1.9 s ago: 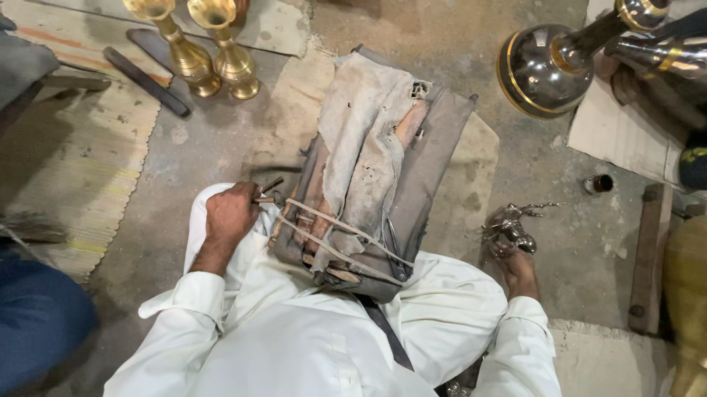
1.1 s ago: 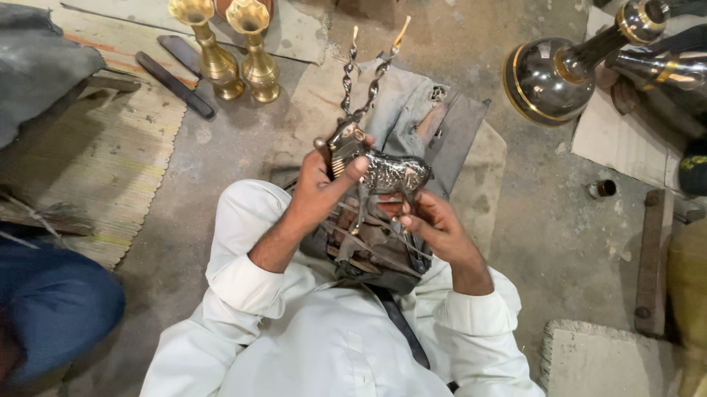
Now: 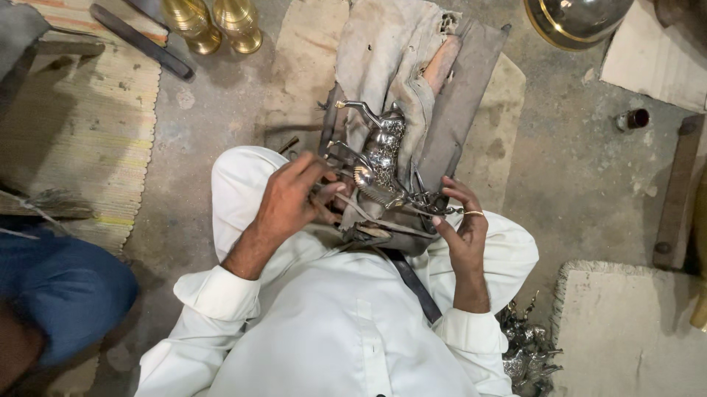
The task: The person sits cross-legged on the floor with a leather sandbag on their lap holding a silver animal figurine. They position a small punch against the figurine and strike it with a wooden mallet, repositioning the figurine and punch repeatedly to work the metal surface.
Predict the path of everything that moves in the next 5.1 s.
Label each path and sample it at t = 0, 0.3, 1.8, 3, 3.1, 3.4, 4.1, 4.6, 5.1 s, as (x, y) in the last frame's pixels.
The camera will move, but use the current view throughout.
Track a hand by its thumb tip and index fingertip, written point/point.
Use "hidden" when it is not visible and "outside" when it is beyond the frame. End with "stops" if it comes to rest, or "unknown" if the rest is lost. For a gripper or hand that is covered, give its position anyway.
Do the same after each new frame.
beige tie-down cord: (370, 218) (365, 211) (405, 257) (387, 216) (383, 208) (386, 202) (368, 184) (355, 147) (354, 149)
small wooden-handled punch: (324, 207) (331, 203) (334, 287) (325, 242) (312, 231) (317, 218) (308, 114) (314, 85) (336, 93)
left hand: (344, 194)/(340, 171) (329, 203)/(335, 166) (373, 272)/(357, 258) (326, 251)/(321, 245) (309, 236)/(309, 231) (319, 223)/(317, 214) (325, 120)/(304, 125) (336, 90)/(315, 105) (349, 96)/(346, 90)
right hand: (435, 214)/(445, 191) (424, 207)/(421, 200) (438, 263)/(443, 251) (442, 193)/(433, 193) (453, 188)/(438, 190) (455, 177)/(437, 184) (434, 188)/(423, 190) stops

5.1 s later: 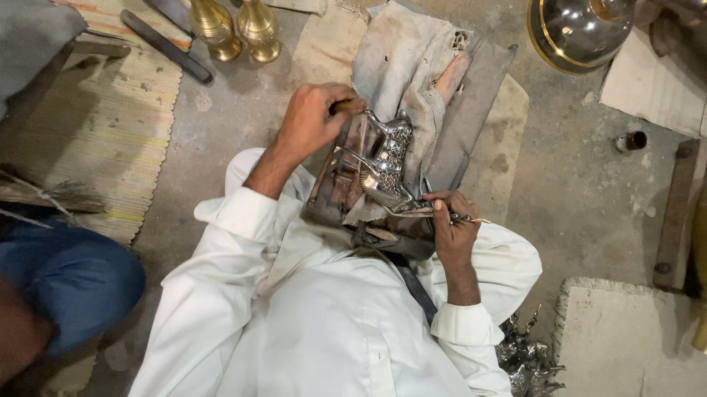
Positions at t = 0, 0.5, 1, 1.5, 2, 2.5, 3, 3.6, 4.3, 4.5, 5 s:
silver antelope figurine: (390, 158) (388, 162) (383, 158) (383, 158) (381, 159) (383, 162) (379, 163) stops
beige tie-down cord: (362, 160) (360, 147) (356, 135) (353, 126) (354, 123) (357, 135) stops
small wooden-handled punch: (348, 106) (318, 128) (306, 110) (296, 94) (319, 64) hidden hidden hidden (306, 137) (310, 138) (313, 137)
left hand: (361, 109)/(358, 103) (331, 129)/(330, 104) (325, 127)/(331, 113) (305, 91)/(316, 75) (335, 53)/(330, 61) (336, 149)/(334, 142) (350, 131)/(345, 135) (349, 127)/(341, 124) (312, 143)/(300, 130) (305, 136)/(303, 123) (313, 149)/(309, 144)
right hand: (436, 198)/(428, 200) (442, 200)/(432, 202) (451, 209)/(430, 196) (446, 209)/(428, 200) (439, 210)/(425, 203) (436, 213)/(423, 205) stops

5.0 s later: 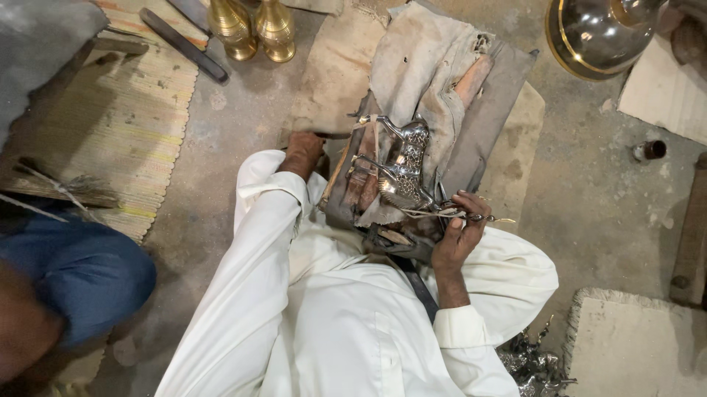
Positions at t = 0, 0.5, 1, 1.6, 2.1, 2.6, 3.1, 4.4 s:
small wooden-handled punch: (328, 136) (289, 117) (316, 159) (334, 160) (376, 164) (420, 166) (442, 194) (444, 196)
dark wooden mallet stick: (419, 289) (419, 289) (419, 289) (419, 289) (411, 283) (501, 309) (546, 237) (635, 202)
left hand: (328, 148)/(324, 143) (306, 120)/(300, 104) (323, 173)/(325, 157) (348, 181)/(348, 160) (381, 190)/(384, 169) (422, 193)/(424, 170) (436, 212)/(445, 188) (437, 208)/(439, 190)
right hand: (457, 219)/(455, 197) (463, 220)/(460, 199) (452, 221)/(455, 201) (482, 232)/(488, 218) (408, 292)/(424, 277) (494, 305)/(485, 289) (517, 254)/(534, 246) (562, 207)/(579, 204)

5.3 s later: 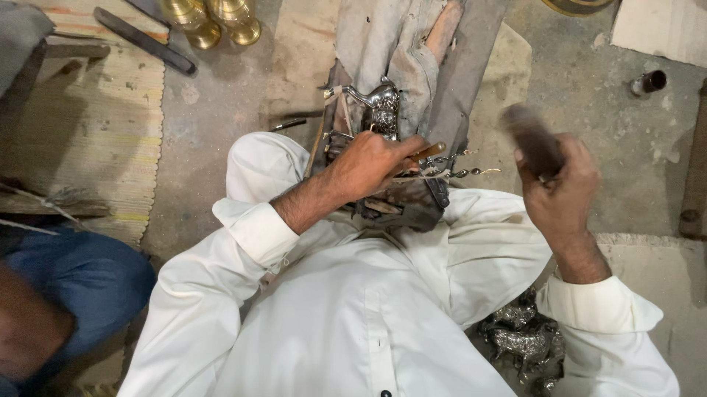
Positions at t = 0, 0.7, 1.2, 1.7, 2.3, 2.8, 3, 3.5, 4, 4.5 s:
small wooden-handled punch: (425, 152) (428, 155) (428, 154) (428, 152) (430, 154) (431, 155) (430, 155) (431, 156) (411, 126) (420, 151)
dark wooden mallet stick: (537, 146) (537, 153) (519, 163) (520, 158) (514, 162) (543, 153) (524, 159) (566, 155) (521, 167) (525, 156)
left hand: (417, 170)/(422, 146) (417, 170)/(422, 149) (417, 167)/(419, 149) (410, 168)/(418, 148) (417, 168)/(424, 148) (417, 168)/(427, 148) (417, 168)/(425, 150) (416, 169)/(429, 149) (406, 150)/(414, 122) (407, 167)/(420, 140)
right hand: (525, 159)/(537, 149) (527, 174)/(531, 162) (531, 171)/(531, 155) (529, 163)/(537, 152) (524, 168)/(531, 160) (523, 166)/(536, 161) (520, 170)/(533, 160) (535, 177)/(540, 166) (527, 186)/(536, 172) (509, 178)/(529, 170)

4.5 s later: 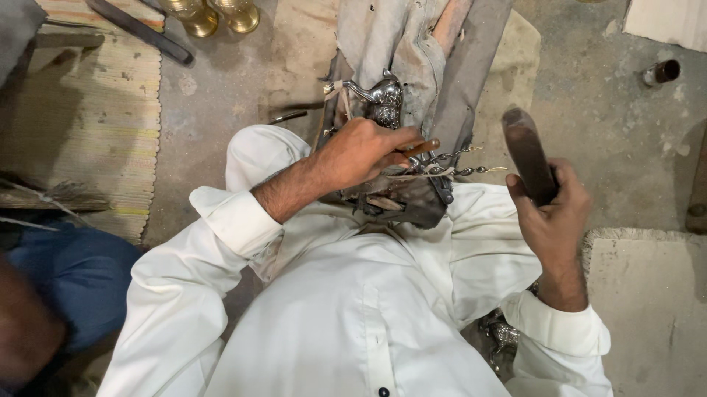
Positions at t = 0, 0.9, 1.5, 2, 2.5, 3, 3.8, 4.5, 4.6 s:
small wooden-handled punch: (420, 149) (442, 139) (444, 139) (442, 141) stops
dark wooden mallet stick: (530, 158) (532, 149) (523, 152) (532, 143) (590, 133) (542, 153) (543, 162) (520, 155) (516, 156)
left hand: (406, 165)/(420, 137) (429, 160)/(432, 133) (430, 162)/(435, 136) stops
right hand: (513, 177)/(535, 169) (522, 166)/(540, 159) (530, 163)/(542, 153) (526, 158)/(541, 146) (529, 162)/(548, 152) (527, 171)/(536, 163) (538, 185)/(540, 170) (520, 167)/(531, 157) (518, 162)/(529, 155)

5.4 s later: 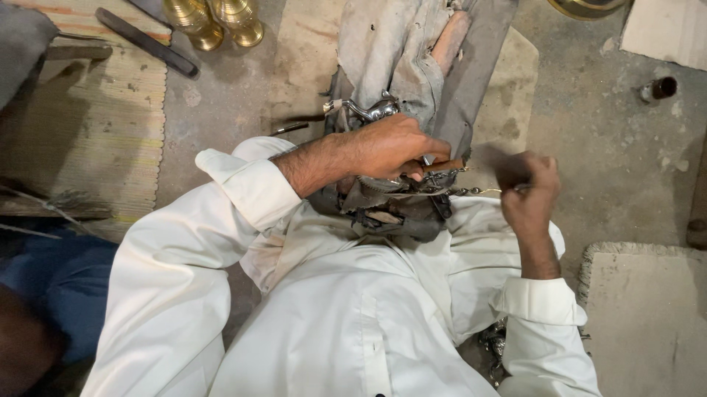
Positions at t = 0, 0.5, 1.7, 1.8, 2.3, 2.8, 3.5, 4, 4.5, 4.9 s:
small wooden-handled punch: (442, 167) (443, 168) (437, 177) (437, 177) (438, 177) (441, 180) (441, 187) (437, 193) stops
dark wooden mallet stick: (508, 169) (518, 167) (484, 227) (487, 223) (491, 217) (503, 217) (482, 225) (496, 243) (499, 244) (504, 245)
left hand: (421, 182)/(438, 160) (420, 183)/(441, 162) (415, 188)/(432, 171) (416, 187)/(437, 169) (418, 186)/(436, 168) (418, 188)/(438, 171) (421, 195)/(444, 179) (416, 198)/(435, 186) stops
right hand: (503, 168)/(515, 163) (507, 171)/(520, 165) (459, 251)/(472, 235) (468, 242)/(489, 228) (483, 239)/(501, 221) (482, 231)/(505, 222) (454, 248)/(467, 237) (457, 245)/(485, 234) (467, 248)/(492, 238) (474, 250)/(501, 243)

